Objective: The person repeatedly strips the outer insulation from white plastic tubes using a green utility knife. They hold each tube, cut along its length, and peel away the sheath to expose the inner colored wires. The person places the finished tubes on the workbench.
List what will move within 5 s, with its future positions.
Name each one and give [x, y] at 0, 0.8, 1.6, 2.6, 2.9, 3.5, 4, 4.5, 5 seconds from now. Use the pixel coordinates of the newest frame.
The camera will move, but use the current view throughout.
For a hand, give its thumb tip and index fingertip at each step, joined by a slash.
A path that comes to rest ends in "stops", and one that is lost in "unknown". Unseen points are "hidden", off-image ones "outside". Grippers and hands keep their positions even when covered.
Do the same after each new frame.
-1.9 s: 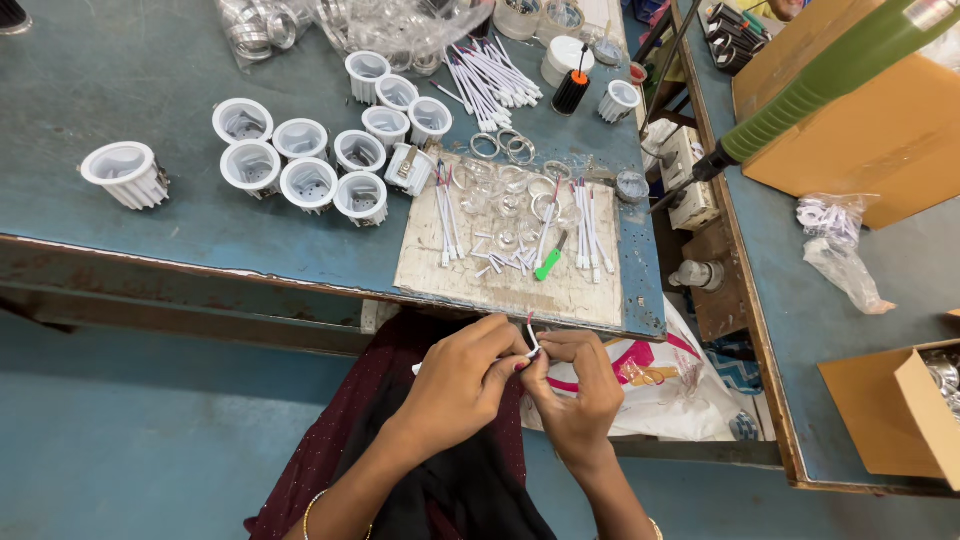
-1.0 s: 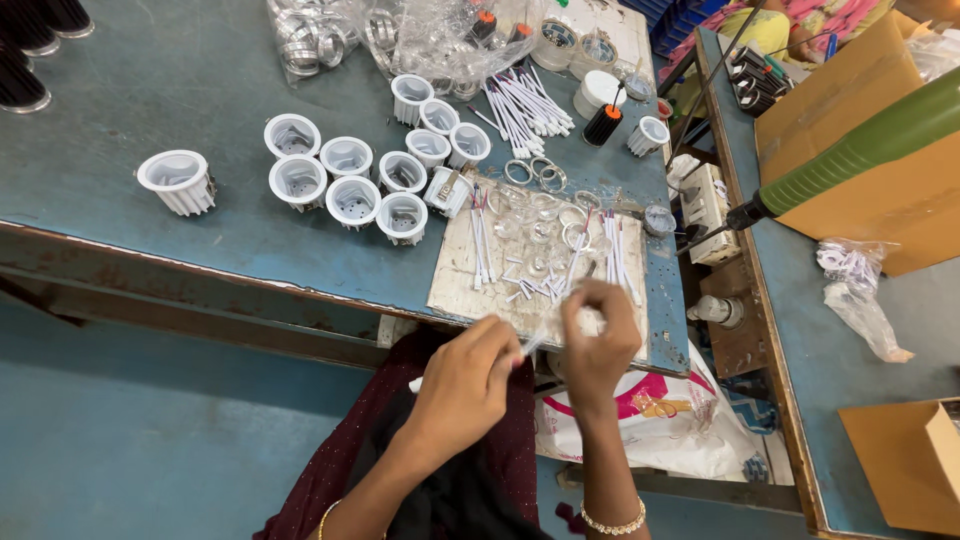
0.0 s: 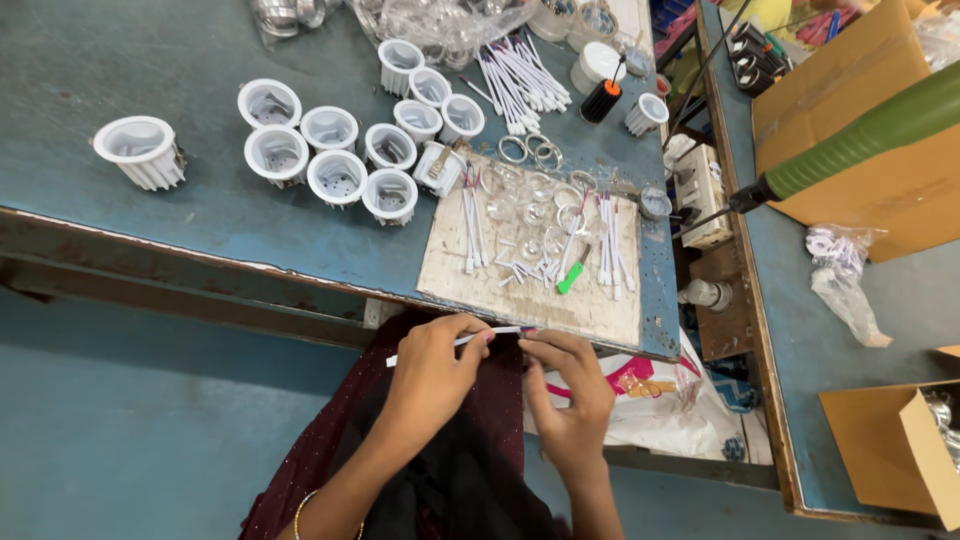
white sheathed cable: [468, 339] [496, 368] [497, 367] [475, 379] [478, 374] [458, 387] [476, 425] [507, 464] [520, 493]
left hand: [487, 333]/[485, 337] [525, 391]/[551, 372] [526, 378]/[538, 371] [512, 385]/[511, 367] [513, 392]/[518, 382] [492, 401]/[484, 399] [502, 432]/[492, 448] [535, 479]/[531, 497] [559, 535]/[546, 534]
right hand: [534, 363]/[531, 345] [560, 382]/[552, 363] [553, 387]/[545, 365] [527, 389]/[534, 378] [535, 395]/[532, 386] [505, 412]/[506, 402] [508, 456]/[510, 443] [547, 505]/[556, 496] [568, 538]/[574, 524]

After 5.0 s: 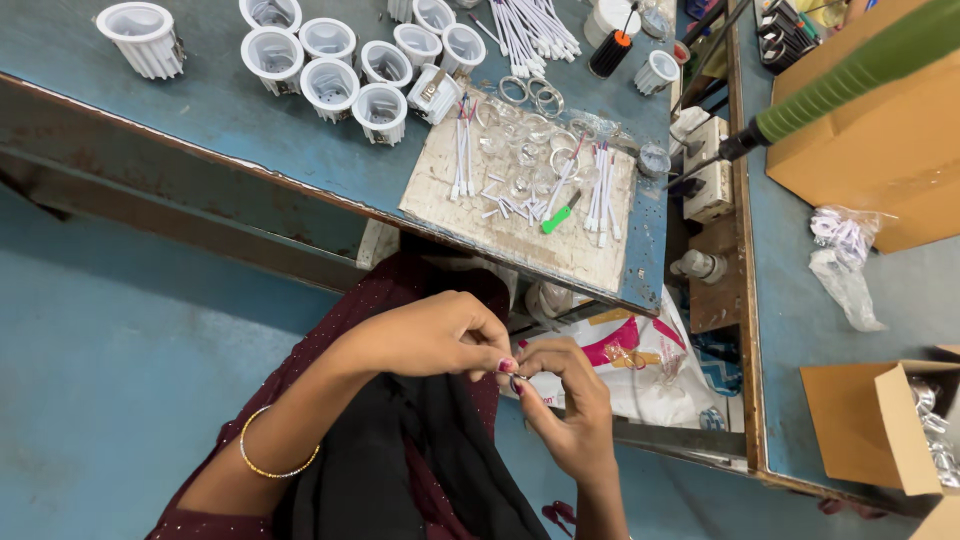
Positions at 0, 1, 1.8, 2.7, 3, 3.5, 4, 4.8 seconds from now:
white sheathed cable: [480, 360] [464, 359] [433, 224] [473, 152] [468, 174] stops
white sheathed cable: [561, 180] [561, 180] [561, 180] [561, 180] [561, 180] [551, 194] [520, 206] [528, 169]
left hand: [509, 371]/[497, 378] [518, 428]/[509, 445] [489, 167]/[504, 169] [403, 4]/[417, 32] [423, 55]/[433, 86] [448, 132]/[454, 154] [453, 145]/[460, 167] [463, 127]/[467, 153]
right hand: [521, 387]/[528, 370] [617, 498]/[611, 499] [552, 220]/[527, 219] [459, 122]/[449, 151] [492, 122]/[502, 129] [531, 186]/[532, 189] [511, 201]/[504, 199] [567, 176]/[578, 177]

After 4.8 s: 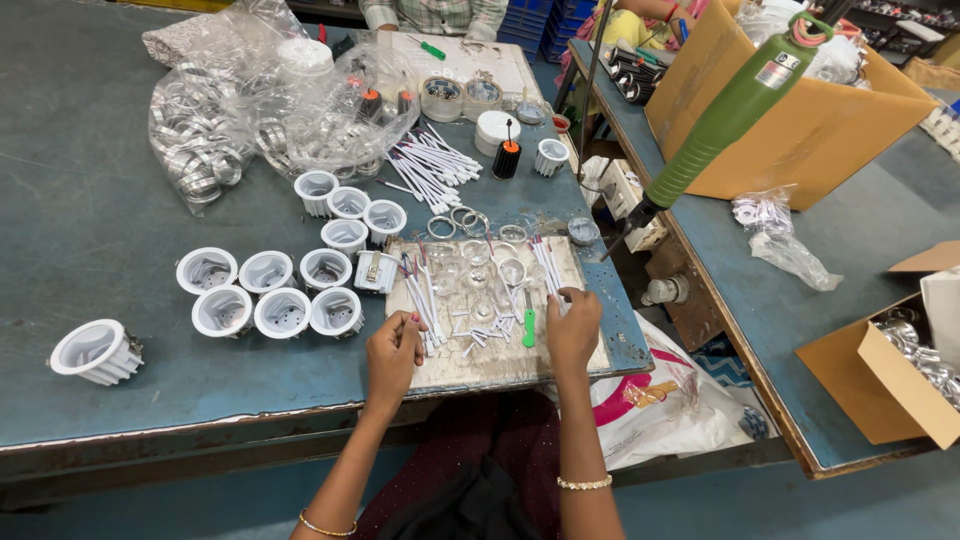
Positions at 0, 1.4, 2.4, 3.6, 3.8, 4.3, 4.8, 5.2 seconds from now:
green utility knife: [528, 322] [528, 322] [526, 318] [562, 353] [575, 386] [528, 444] [511, 454] [509, 457]
white sheathed cable: [550, 278] [568, 269] [441, 378] [451, 386] [456, 392] [457, 408] [452, 418] [451, 424]
left hand: [426, 286]/[440, 309] outside [428, 402]/[446, 387] [436, 396]/[445, 390] [451, 399]/[453, 393] [464, 417]/[464, 394] [461, 425]/[462, 407] [463, 429]/[464, 414]
right hand: [548, 281]/[560, 277] [579, 315]/[575, 318] [511, 315]/[531, 319] [552, 343]/[549, 331] [564, 375]/[551, 374] [509, 424]/[489, 429] [488, 433]/[474, 431] [487, 438]/[474, 432]

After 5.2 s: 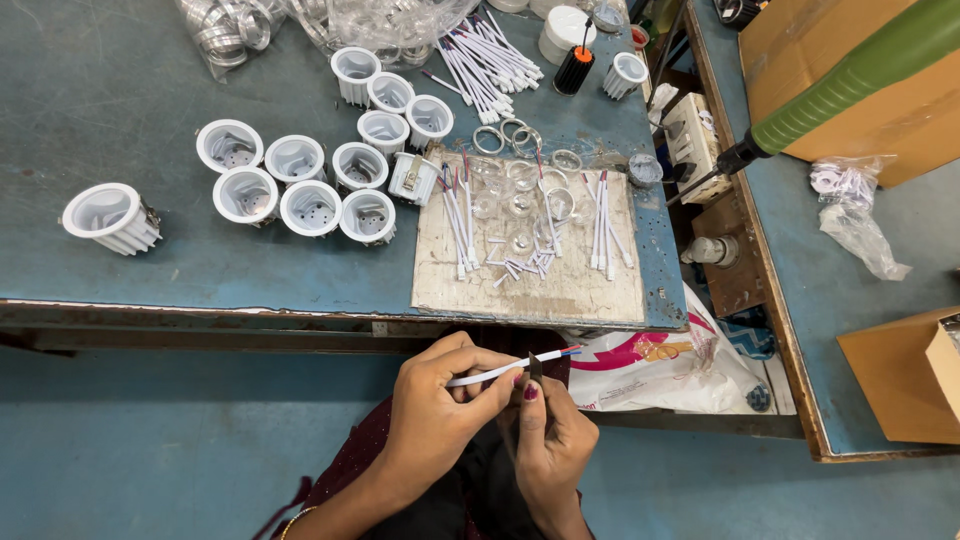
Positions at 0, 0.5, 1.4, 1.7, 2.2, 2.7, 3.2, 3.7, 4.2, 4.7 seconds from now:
green utility knife: [533, 397] [528, 404] [520, 406] [520, 405] [521, 406] [516, 408] [517, 403] [522, 398] [517, 393] [518, 391]
white sheathed cable: [501, 369] [498, 374] [491, 375] [491, 375] [491, 380] [488, 385] [487, 379] [497, 368] stops
left hand: [514, 377]/[517, 361] [512, 382]/[514, 369] [505, 382]/[507, 369] [505, 382]/[507, 369] [506, 387]/[508, 379] [500, 396]/[505, 384] [499, 386]/[503, 372] [504, 378]/[509, 355] stops
right hand: [532, 387]/[517, 377] [529, 393]/[509, 390] [521, 393]/[502, 394] [521, 394]/[504, 395] [522, 395]/[503, 402] [519, 395]/[503, 409] [519, 390]/[509, 411] [525, 385]/[507, 397] [521, 382]/[504, 390] [520, 379]/[504, 387]

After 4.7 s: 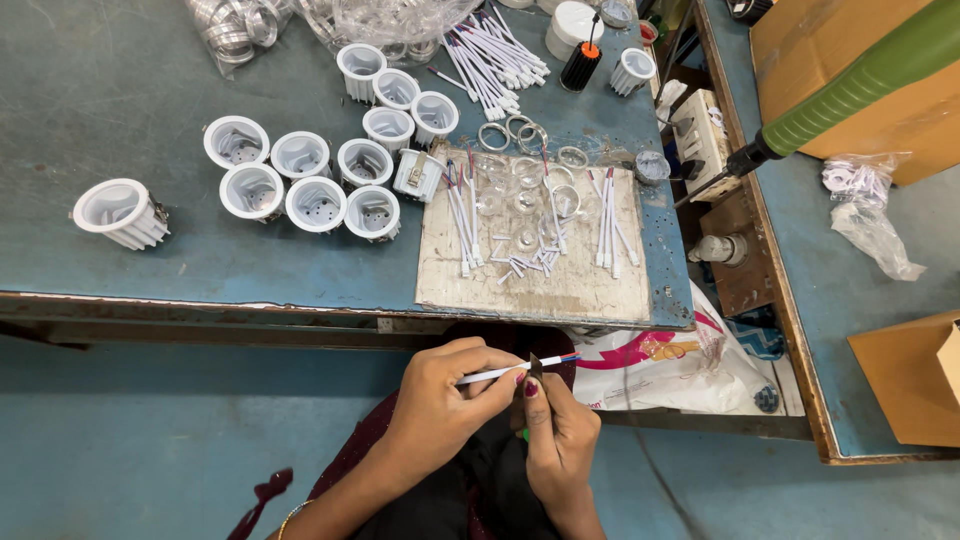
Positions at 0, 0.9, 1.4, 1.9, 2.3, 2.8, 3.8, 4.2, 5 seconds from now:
green utility knife: [531, 397] [537, 399] [539, 391] [540, 373] [601, 261] [606, 246] stops
white sheathed cable: [506, 370] [519, 371] [520, 363] [515, 344] [499, 313] [538, 323] [568, 352] [574, 358] [563, 349]
left hand: [517, 379]/[522, 363] [522, 372]/[522, 378] [524, 365]/[526, 371] [518, 347]/[522, 357] [491, 316]/[505, 327] [526, 329]/[541, 332] [551, 355]/[564, 347] [557, 361]/[566, 358] [557, 355]/[561, 316]
right hand: [533, 385]/[515, 393] [538, 379]/[517, 396] [540, 370]/[515, 381] [536, 356]/[521, 372] [598, 254]/[593, 255] [540, 333]/[564, 294] [570, 350]/[575, 310] [575, 358]/[565, 331] [562, 351]/[552, 331]

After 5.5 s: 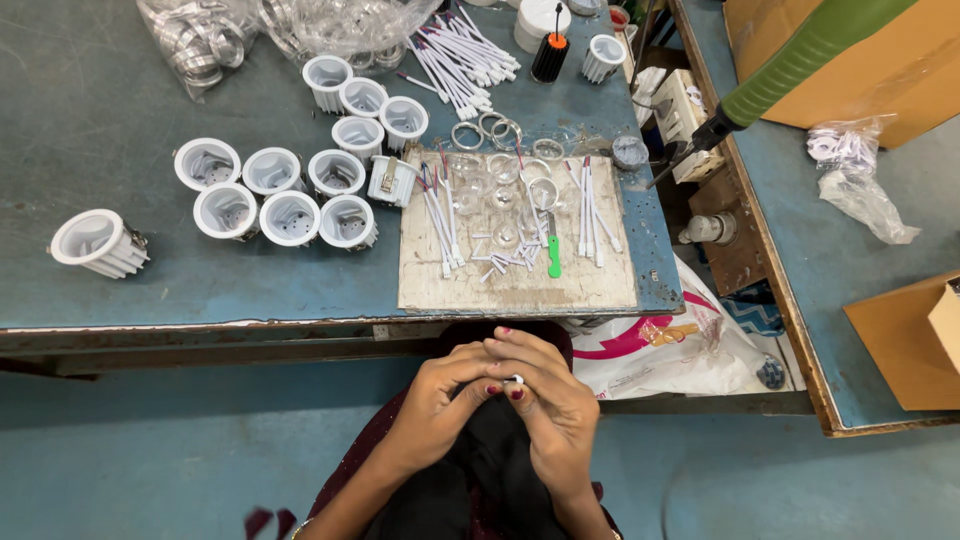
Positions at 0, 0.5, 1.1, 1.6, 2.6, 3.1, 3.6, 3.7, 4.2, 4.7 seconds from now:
green utility knife: [554, 251] [554, 251] [555, 245] [561, 254] [525, 401] [526, 402] [524, 402] [525, 402] [544, 396] [538, 386]
white sheathed cable: [513, 382] [521, 409] [479, 349] [479, 348] [504, 384] stops
left hand: [500, 385]/[508, 369] [515, 406]/[517, 394] [474, 351]/[494, 340] [469, 347]/[487, 342] [497, 381]/[509, 382] [499, 385]/[510, 381] [494, 393]/[501, 395] [494, 394]/[501, 399] [500, 388]/[518, 389] [501, 393]/[523, 389]
right hand: [507, 385]/[493, 368] [509, 403]/[497, 389] [550, 243]/[557, 236] [554, 246]/[560, 235] [533, 392]/[539, 385] [536, 393]/[539, 385] [534, 402]/[538, 389] [533, 404]/[538, 390] [573, 381]/[563, 377] [522, 393]/[511, 372]

